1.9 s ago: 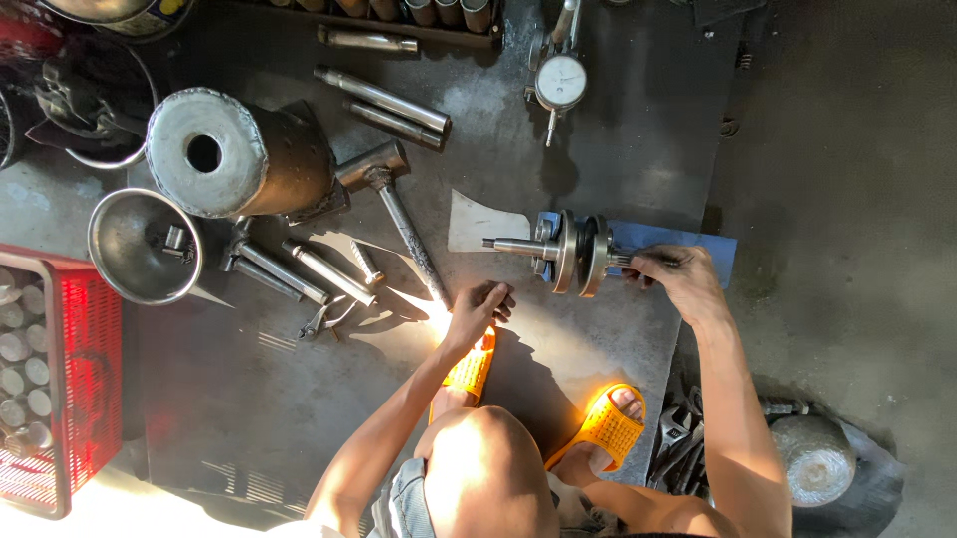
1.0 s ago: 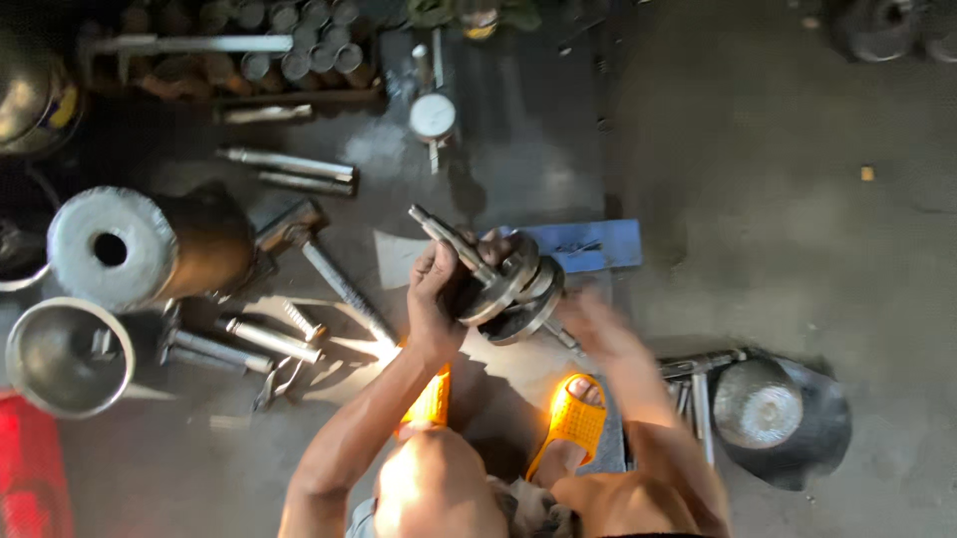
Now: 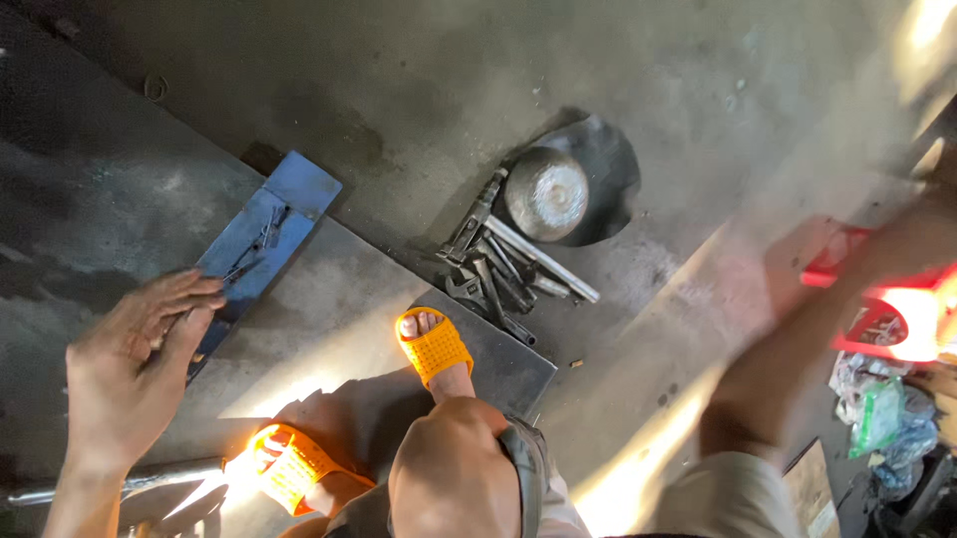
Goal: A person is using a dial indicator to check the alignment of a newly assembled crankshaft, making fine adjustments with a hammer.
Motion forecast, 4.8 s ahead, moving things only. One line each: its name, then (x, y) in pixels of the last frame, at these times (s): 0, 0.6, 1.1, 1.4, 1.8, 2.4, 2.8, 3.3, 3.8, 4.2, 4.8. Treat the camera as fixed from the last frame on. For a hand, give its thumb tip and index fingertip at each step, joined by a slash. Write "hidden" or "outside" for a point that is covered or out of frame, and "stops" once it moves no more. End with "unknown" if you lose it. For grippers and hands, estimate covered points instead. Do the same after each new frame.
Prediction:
steel crankshaft with connecting rod: (451, 210) (557, 175) (51, 418) (49, 418) (91, 393) (98, 381) (148, 357) (156, 353) (148, 357) (153, 354) (161, 351)
left hand: (205, 322)/(203, 293) (248, 322)/(247, 300) (20, 479)/(5, 467) (89, 438)/(79, 439) (125, 412)/(119, 413) (75, 446)/(31, 438) (91, 440)/(70, 433) (91, 446)/(63, 442) (92, 449)/(64, 445) (93, 447)/(61, 442) (102, 443)/(67, 436)
right hand: (937, 207)/(904, 74) (535, 202)/(585, 148) (231, 357)/(212, 303) (129, 356)/(114, 353) (147, 345)/(148, 337) (199, 327)/(166, 279) (218, 309)/(192, 286) (260, 299)/(210, 285) (232, 310)/(191, 284) (253, 314)/(200, 287) (260, 308)/(216, 287)

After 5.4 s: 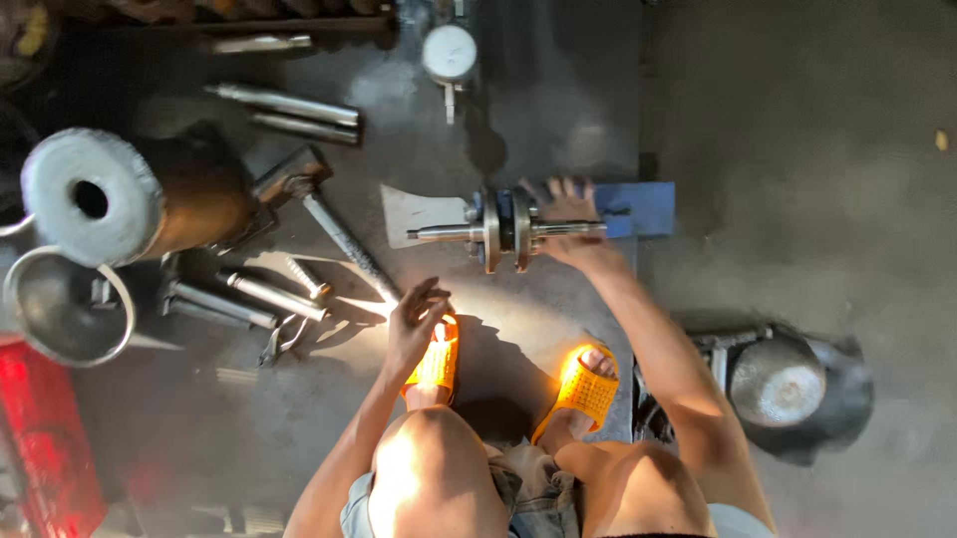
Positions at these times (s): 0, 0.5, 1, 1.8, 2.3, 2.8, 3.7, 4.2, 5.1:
steel crankshaft with connecting rod: (505, 230) (505, 230) (505, 230) (505, 230) (506, 231) (498, 229) (500, 226) (503, 231) (744, 319)
left hand: (444, 310)/(435, 283) (461, 315)/(461, 297) (455, 316)/(456, 302) (459, 316)/(461, 302) (453, 316)/(455, 304) (469, 311)/(470, 301) (464, 307)/(466, 298) (458, 246)/(456, 240) (755, 283)/(734, 254)
right hand: (536, 250)/(539, 197) (619, 245)/(624, 181) (531, 289)/(535, 299) (609, 238)/(623, 263) (608, 232)/(618, 219) (572, 222)/(567, 242) (562, 227)/(561, 234) (557, 239)/(564, 239) (730, 316)/(706, 266)

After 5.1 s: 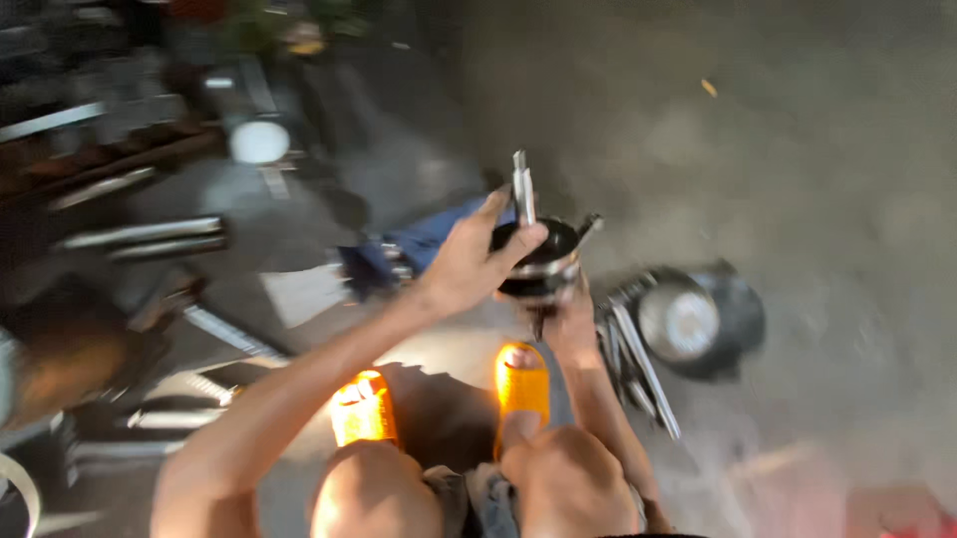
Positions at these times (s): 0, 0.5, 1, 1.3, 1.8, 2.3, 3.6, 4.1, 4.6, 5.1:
steel crankshaft with connecting rod: (538, 260) (672, 273) (771, 283) (670, 285) (365, 276) (356, 278) (370, 275) (380, 275) (371, 276) (371, 276)
left hand: (526, 229)/(515, 214) (433, 261)/(436, 230) (421, 302)/(426, 268) (498, 304)/(497, 287) (317, 313)/(311, 312) (326, 309)/(323, 307) (341, 330)/(340, 318) (333, 347)/(336, 335) (343, 348)/(348, 336) (343, 351)/(348, 340)
right hand: (555, 265)/(534, 233) outside (731, 298)/(797, 291) (641, 319)/(709, 268) (430, 283)/(430, 261) (398, 273)/(396, 263) (416, 266)/(406, 231) (408, 283)/(393, 245) (426, 255)/(420, 246) (415, 251)/(418, 248)

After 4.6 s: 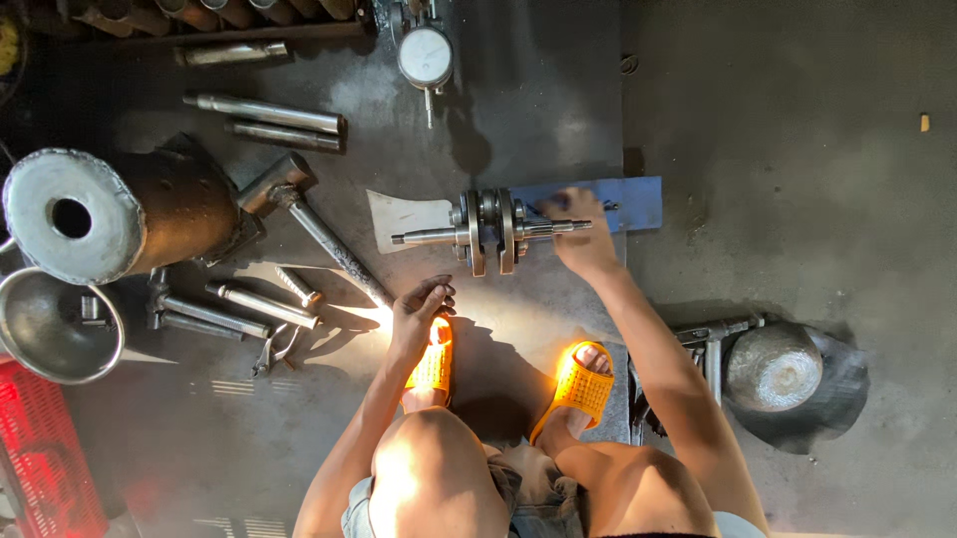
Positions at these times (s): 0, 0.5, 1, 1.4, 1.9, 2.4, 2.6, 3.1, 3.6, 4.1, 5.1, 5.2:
left hand: (443, 295)/(448, 284) (441, 298)/(446, 287) (429, 260)/(411, 220) (433, 253)/(438, 233) (435, 255)/(436, 232) (435, 257)/(432, 235) (436, 256)/(433, 235) (435, 258)/(431, 235) (437, 256)/(435, 232) (438, 255)/(436, 233) (437, 258)/(432, 230) (439, 262)/(424, 219)
right hand: (554, 228)/(553, 218) (545, 221)/(549, 218) (530, 246)/(522, 206) (524, 242)/(523, 213) (572, 220)/(603, 220) (536, 229)/(542, 186) (510, 247)/(507, 204) (517, 238)/(512, 214) (562, 252)/(561, 179) (573, 252)/(570, 181) (515, 248)/(512, 211) (513, 242)/(516, 204)

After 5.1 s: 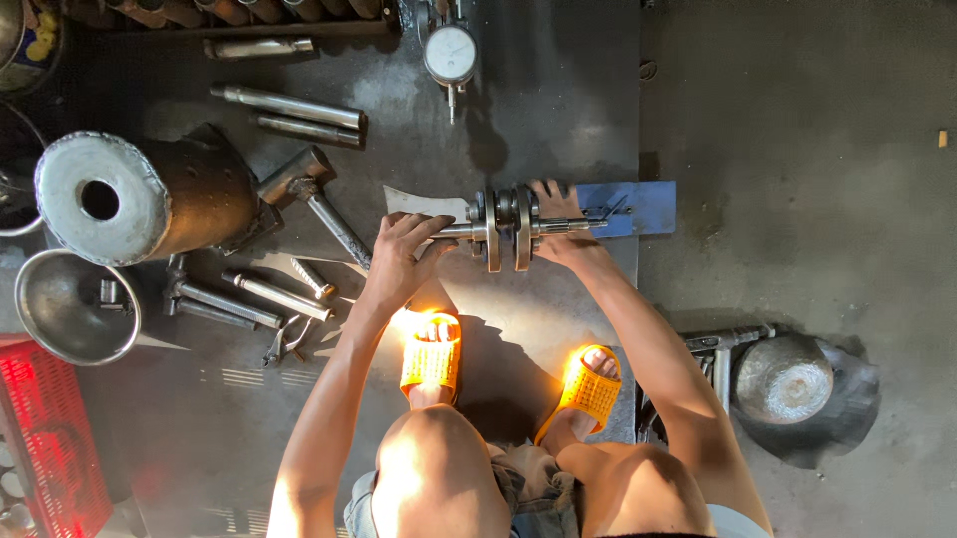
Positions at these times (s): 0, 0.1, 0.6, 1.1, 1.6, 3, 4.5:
steel crankshaft with connecting rod: (507, 229) (509, 230) (517, 231) (517, 226) (515, 227) (573, 279) (798, 381)
left hand: (456, 253)/(452, 225) (458, 256)/(445, 213) (460, 309)/(460, 306) (480, 319)/(484, 314) (472, 312)/(478, 309) (537, 232)/(560, 247) (679, 319)/(670, 305)
right hand: (530, 248)/(528, 211) (529, 242)/(532, 205) (565, 227)/(565, 245) (554, 249)/(561, 230) (558, 232)/(563, 240) (680, 334)/(598, 282) (788, 401)/(878, 381)

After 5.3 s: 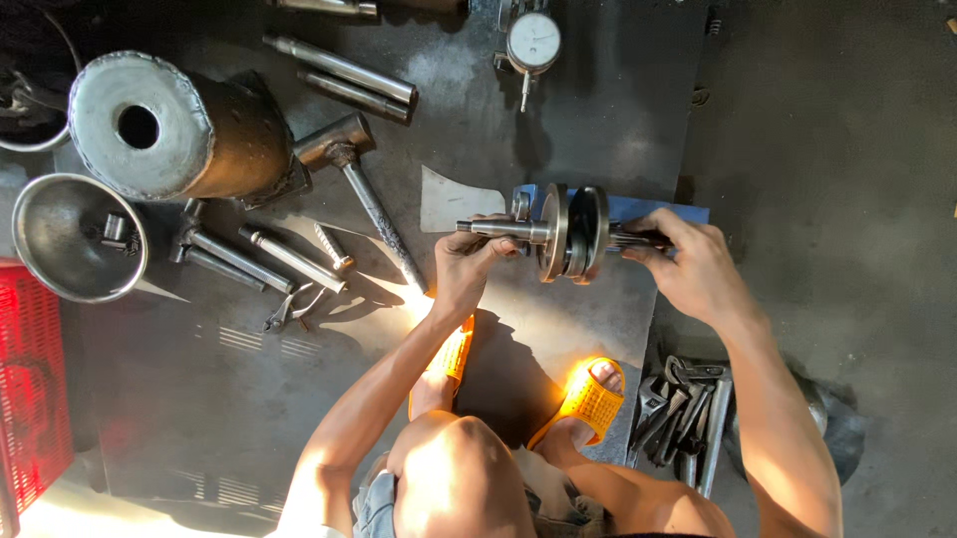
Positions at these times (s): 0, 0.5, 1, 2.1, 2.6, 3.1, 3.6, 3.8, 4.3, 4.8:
steel crankshaft with connecting rod: (571, 235) (559, 229) (551, 229) (543, 230) (550, 228) stops
left hand: (517, 248)/(512, 241) (513, 239)/(506, 233) (490, 227)/(486, 217) (495, 235)/(491, 220) (491, 238)/(479, 196) (466, 279)/(463, 252) (494, 298)/(493, 281) (505, 306)/(504, 293) stops
right hand: (627, 252)/(630, 240) (605, 246)/(608, 232) (561, 239)/(578, 210) (567, 247)/(562, 211) (621, 219)/(627, 194) (584, 258)/(599, 257) (637, 199)/(618, 221) (619, 219)/(611, 250) (598, 252)/(606, 225) (608, 237)/(607, 242)

